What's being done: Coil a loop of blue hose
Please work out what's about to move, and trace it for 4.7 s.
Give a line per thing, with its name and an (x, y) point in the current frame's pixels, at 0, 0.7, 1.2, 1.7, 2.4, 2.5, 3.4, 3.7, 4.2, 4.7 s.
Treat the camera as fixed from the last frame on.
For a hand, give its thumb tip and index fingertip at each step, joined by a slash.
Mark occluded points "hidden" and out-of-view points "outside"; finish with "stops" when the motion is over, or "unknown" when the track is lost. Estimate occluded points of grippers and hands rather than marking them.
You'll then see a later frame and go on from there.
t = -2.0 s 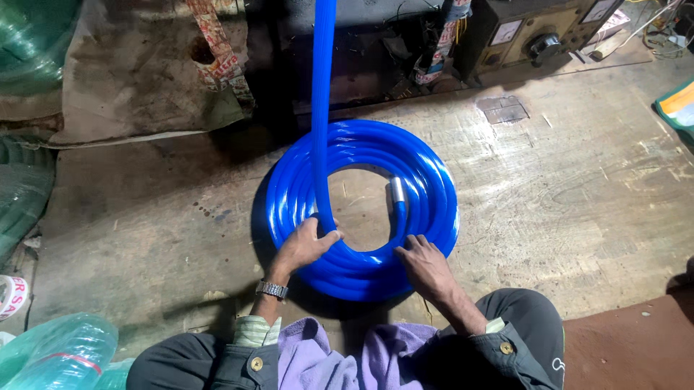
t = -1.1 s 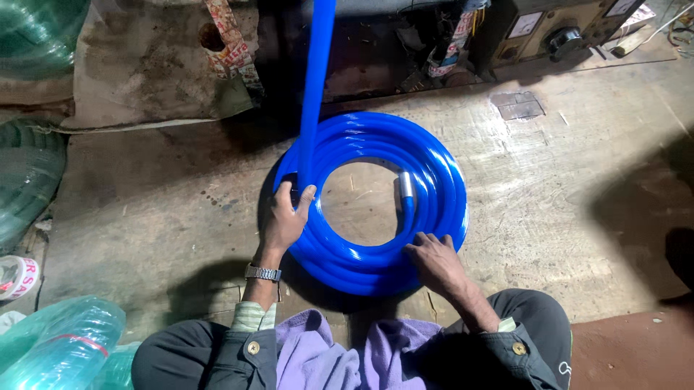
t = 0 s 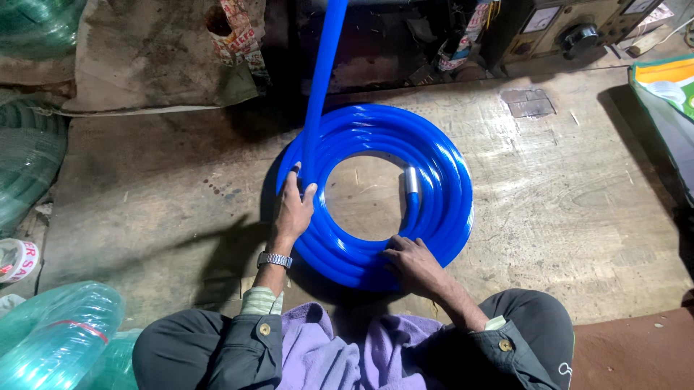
blue hose with metal end: (371, 133) (368, 134) (366, 136) (367, 136) (367, 136) (367, 136) (365, 139) (356, 138) stops
left hand: (314, 181)/(298, 163) (311, 189)/(304, 174) (312, 194)/(301, 178) (308, 198)/(298, 183) (307, 199)/(297, 184) (308, 200)/(296, 180) (306, 201)/(310, 181) (309, 200)/(306, 181) (301, 206)/(305, 184) (300, 204)/(303, 184)
right hand: (386, 268)/(383, 258) (383, 272)/(384, 262) (382, 276)/(381, 266) (338, 261)/(335, 241) stops

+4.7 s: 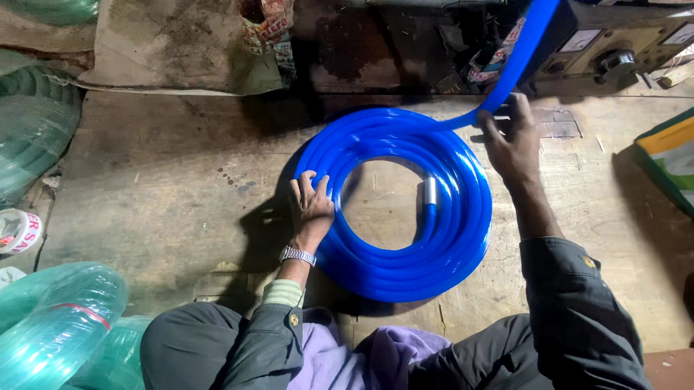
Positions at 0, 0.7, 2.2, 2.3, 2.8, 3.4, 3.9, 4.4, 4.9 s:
left hand: (320, 199)/(325, 179) (321, 200)/(324, 177) (323, 200)/(325, 181) (323, 200)/(325, 181) (320, 194)/(323, 177) (321, 200)/(326, 189) (333, 222)/(327, 205) (327, 217)/(324, 198) (336, 227)/(326, 200)
right hand: (481, 107)/(494, 99) (471, 122)/(485, 116) (460, 149)/(476, 148) (463, 151)/(475, 146) (464, 157)/(473, 149) (499, 162)/(509, 151) (495, 187)/(507, 185) (479, 195)/(495, 194) (473, 204)/(490, 195)

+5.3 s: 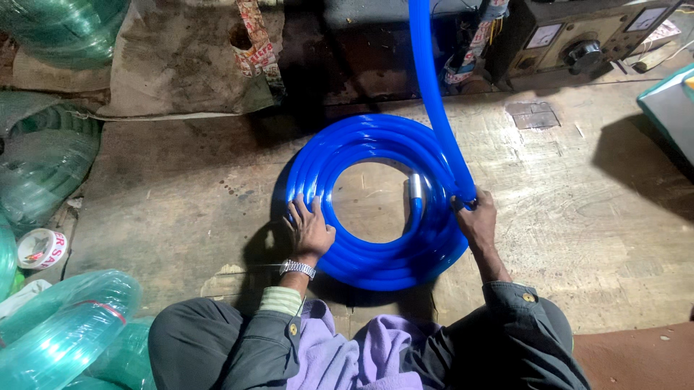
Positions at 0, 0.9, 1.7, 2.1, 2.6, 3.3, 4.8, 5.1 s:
left hand: (328, 227)/(316, 201) (346, 200)/(339, 180) (339, 206)/(350, 190) (345, 214)/(360, 210) (348, 212)/(362, 204) (336, 192)/(341, 205) (327, 195)/(314, 171) (319, 179)/(302, 173)
right hand: (451, 198)/(464, 186) (451, 215)/(445, 187) (454, 202)/(462, 175) (448, 187)/(458, 181) (448, 189)/(459, 181) (442, 195)/(456, 189) (396, 257)/(391, 244) (403, 256)/(395, 248)

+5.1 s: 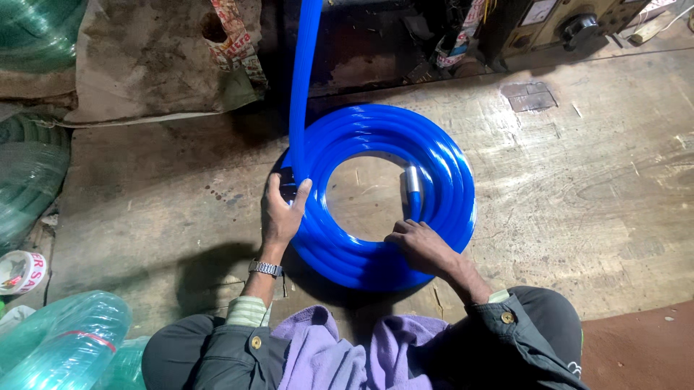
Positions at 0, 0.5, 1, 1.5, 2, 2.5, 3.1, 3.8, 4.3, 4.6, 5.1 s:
blue hose with metal end: (371, 133) (374, 134) (373, 134) (369, 134) (367, 135) (365, 136) (363, 137) (359, 130) (356, 137) stops
left hand: (307, 180)/(289, 174) (316, 183)/(295, 176) (318, 186)/(300, 178) (316, 190)/(300, 173) (318, 195)/(307, 177) (319, 195)/(315, 179) (313, 198)/(314, 185) (315, 199)/(317, 185) (315, 197)/(318, 183) (313, 199)/(318, 179) (309, 199)/(314, 182)
right hand: (400, 252)/(391, 244) (407, 258)/(400, 251) (395, 261)/(394, 250) (367, 262)/(366, 249) (355, 256)/(354, 240) (327, 237)/(329, 222) (326, 236)/(325, 222) (359, 166)/(352, 161) outside (407, 64)/(418, 63) (455, 95)/(463, 88)

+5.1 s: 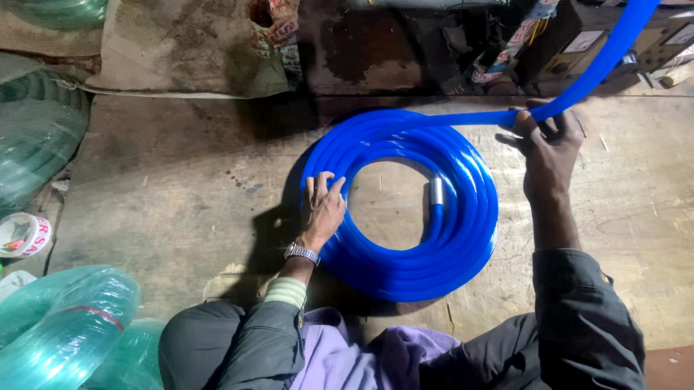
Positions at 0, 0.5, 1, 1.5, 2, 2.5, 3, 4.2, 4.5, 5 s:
blue hose with metal end: (396, 140) (395, 139) (396, 140) (395, 139) (393, 139) (395, 139) (396, 138) (404, 138) (404, 140) (423, 143)
left hand: (336, 196)/(343, 180) (338, 199)/(345, 182) (336, 196)/(341, 180) (337, 197)/(340, 181) (340, 206)/(342, 181) (340, 205)/(340, 180) (342, 201)/(360, 199) (355, 198)/(367, 197) (392, 171)/(383, 140) (410, 196)/(396, 169)
right hand: (518, 112)/(524, 106) (492, 136)/(503, 128) (476, 146)/(492, 143) (468, 158)/(487, 157) (465, 164)/(484, 168) (462, 176)/(482, 178) (489, 186)/(511, 172) (480, 206)/(492, 195) (480, 215)/(483, 190) (471, 218)/(480, 189)

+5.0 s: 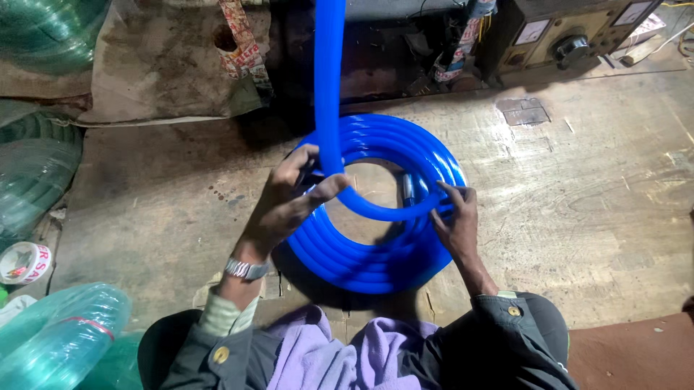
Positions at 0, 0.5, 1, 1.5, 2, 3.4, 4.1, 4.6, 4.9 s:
left hand: (344, 186)/(335, 165) (312, 180)/(325, 177) (316, 184)/(330, 181) (320, 188)/(330, 183) (321, 189)/(331, 186) (319, 188)/(303, 181) (326, 196)/(310, 181) (324, 201)/(313, 183) (324, 201)/(313, 183)
right hand: (435, 209)/(439, 180) (432, 203)/(440, 184) (419, 198)/(436, 194) (421, 205)/(433, 193) (418, 206)/(429, 192) (396, 251)/(392, 244) (388, 256)/(385, 247) (384, 255)/(385, 253) (376, 252)/(374, 246)

